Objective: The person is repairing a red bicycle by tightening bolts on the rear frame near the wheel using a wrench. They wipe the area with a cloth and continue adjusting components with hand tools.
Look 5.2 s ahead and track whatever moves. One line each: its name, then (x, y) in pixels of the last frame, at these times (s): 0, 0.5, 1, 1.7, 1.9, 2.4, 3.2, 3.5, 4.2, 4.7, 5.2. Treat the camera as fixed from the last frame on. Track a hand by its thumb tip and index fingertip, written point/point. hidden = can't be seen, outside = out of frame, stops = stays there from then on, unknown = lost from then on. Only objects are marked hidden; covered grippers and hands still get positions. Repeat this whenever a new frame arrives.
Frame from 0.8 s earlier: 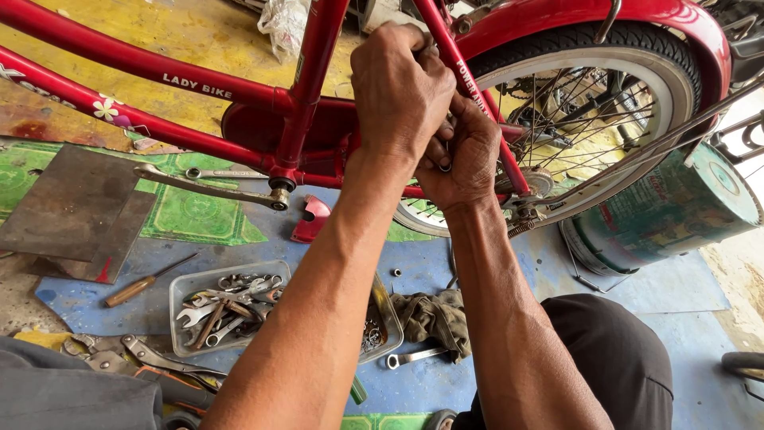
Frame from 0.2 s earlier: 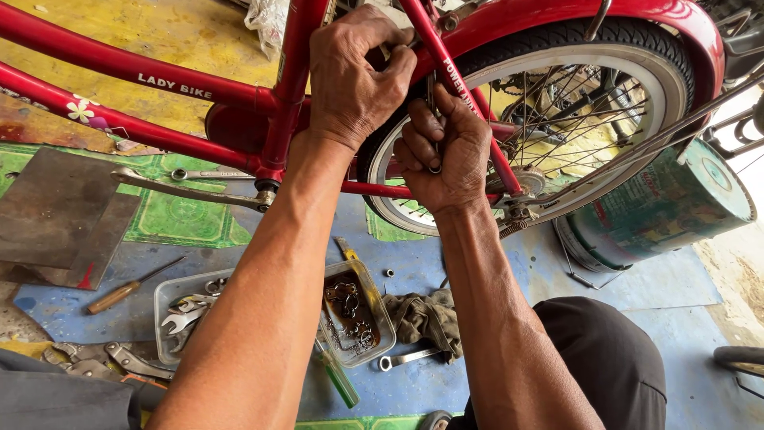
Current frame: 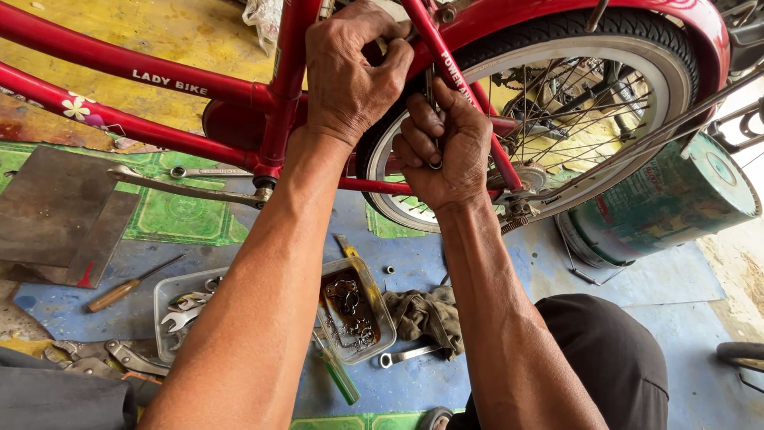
small silver combination wrench: (432, 112) (432, 115) (431, 115) (432, 114) (434, 114) (410, 137) (454, 162) (480, 189) (480, 218) (466, 233) (415, 256)
silver open-ended wrench: (394, 41) (395, 48) (395, 48) (399, 48) (404, 45) (401, 109) (458, 135) (484, 179) (486, 205) (471, 211) (424, 230)
left hand: (401, 34)/(402, 28) (402, 43)/(406, 24) (397, 49)/(398, 35) (398, 44)/(403, 29) (392, 48)/(396, 35) (386, 113)/(383, 112) (448, 135)/(444, 164) (487, 176)/(476, 202) (490, 203)/(473, 223) (472, 211)/(461, 233) (430, 235)/(425, 237)
right hand: (444, 82)/(437, 87) (446, 80)/(432, 93) (446, 82)/(433, 90) (444, 79)/(438, 101) (445, 80)/(433, 99) (419, 96)/(399, 94) (465, 154)/(461, 150) (493, 193)/(492, 196) (527, 206)/(521, 210) (524, 205)/(523, 211) (526, 205)/(516, 215)

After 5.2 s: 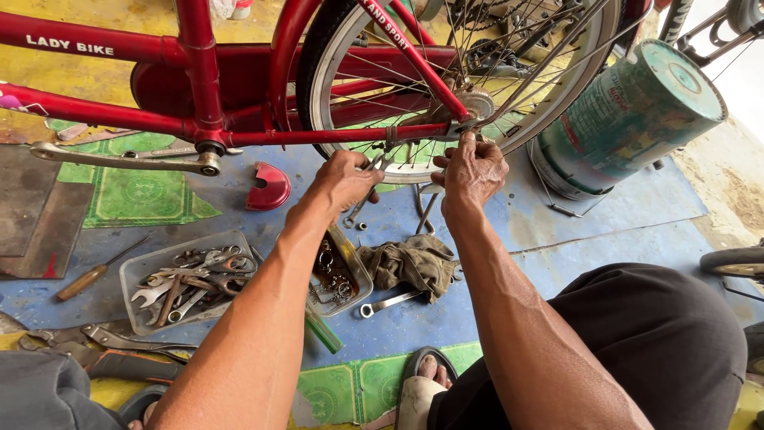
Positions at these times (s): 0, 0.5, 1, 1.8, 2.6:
small silver combination wrench: (364, 197) (279, 234) (268, 266) (271, 271) hidden
silver open-ended wrench: (369, 170) hidden hidden (258, 270) hidden
left hand: (381, 176)/(377, 180) (281, 207)/(279, 214) (266, 242)/(264, 248) (273, 205)/(265, 211) (357, 200)/(357, 193)
right hand: (469, 130)/(462, 143) (473, 133)/(460, 144) (465, 134)/(441, 147) (403, 149)/(393, 160) (388, 286)/(393, 291)

